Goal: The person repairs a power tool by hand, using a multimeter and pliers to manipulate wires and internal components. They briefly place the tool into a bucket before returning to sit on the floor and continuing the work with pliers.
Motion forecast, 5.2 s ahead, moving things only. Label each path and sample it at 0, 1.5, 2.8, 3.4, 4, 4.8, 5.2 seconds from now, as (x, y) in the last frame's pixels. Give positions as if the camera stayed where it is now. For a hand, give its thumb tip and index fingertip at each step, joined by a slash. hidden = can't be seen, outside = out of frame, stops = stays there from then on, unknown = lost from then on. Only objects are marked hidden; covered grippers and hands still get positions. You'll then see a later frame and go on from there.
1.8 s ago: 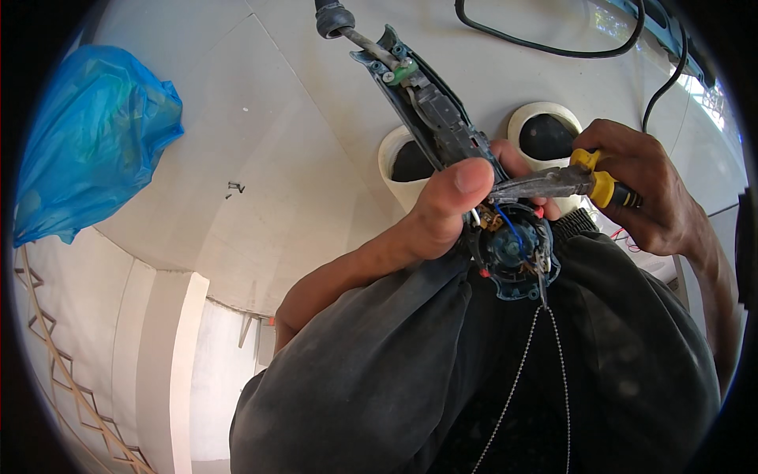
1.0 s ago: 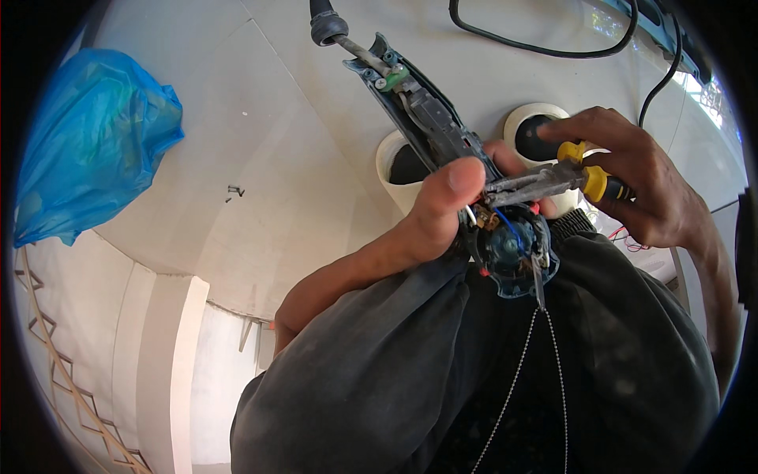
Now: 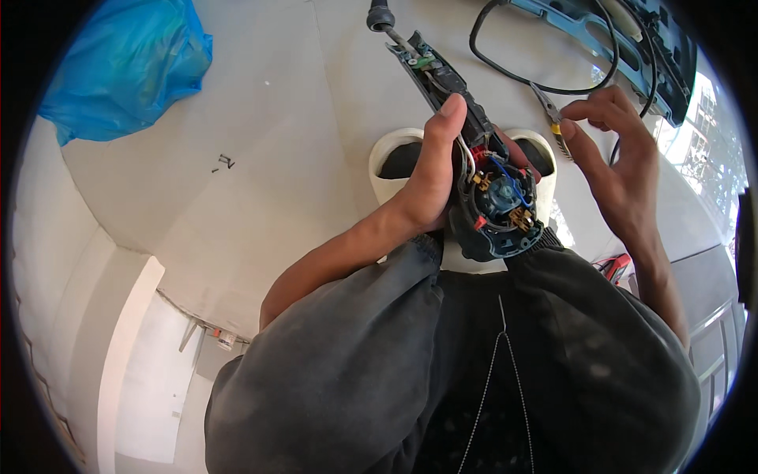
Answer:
opened blue-grey corded power tool: (480, 160) (494, 167) (490, 168) (487, 166) stops
left hand: (434, 88)/(524, 163) (473, 97)/(546, 160) (461, 103)/(533, 169) (455, 102)/(534, 165) (444, 106)/(522, 161) (442, 104)/(524, 162) (450, 108)/(519, 160)
right hand: (568, 135)/(570, 118) (515, 175)/(519, 168) (511, 187)/(518, 176) (509, 180)/(516, 171) (508, 180)/(515, 167) stops

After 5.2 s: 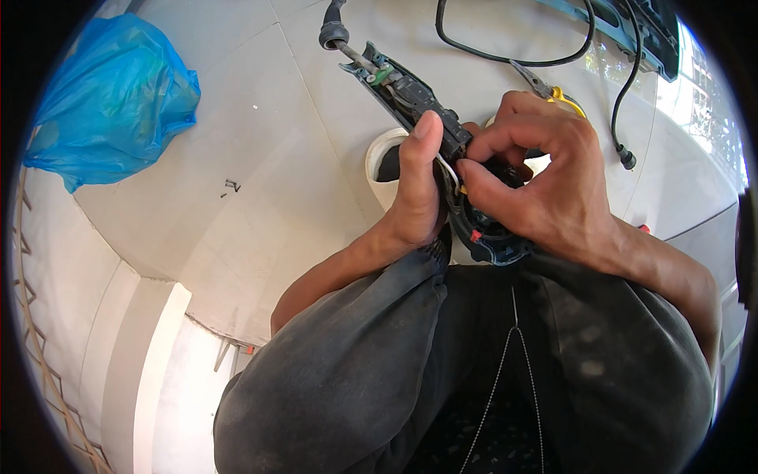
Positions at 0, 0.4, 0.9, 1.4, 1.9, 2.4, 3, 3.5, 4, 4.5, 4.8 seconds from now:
left hand: (409, 107)/(496, 144) (412, 108)/(494, 146) (398, 107)/(503, 145) (403, 108)/(500, 142) (403, 106)/(500, 146) (400, 109)/(501, 144) (400, 114)/(502, 150) (401, 116)/(502, 154) stops

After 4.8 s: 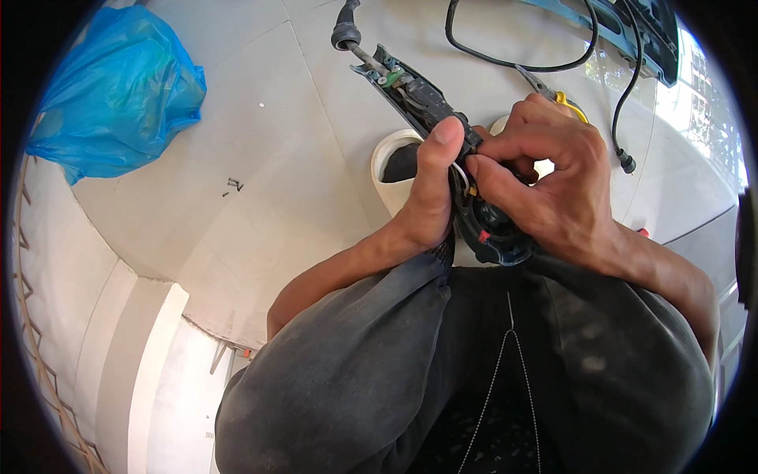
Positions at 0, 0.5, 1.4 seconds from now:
opened blue-grey corded power tool: (465, 156) (467, 162) (442, 115)
left hand: (429, 109)/(511, 161) (398, 110)/(506, 152) (338, 66)/(434, 66)
right hand: (490, 166)/(494, 158) (522, 150)/(520, 138) (488, 203)/(485, 133)

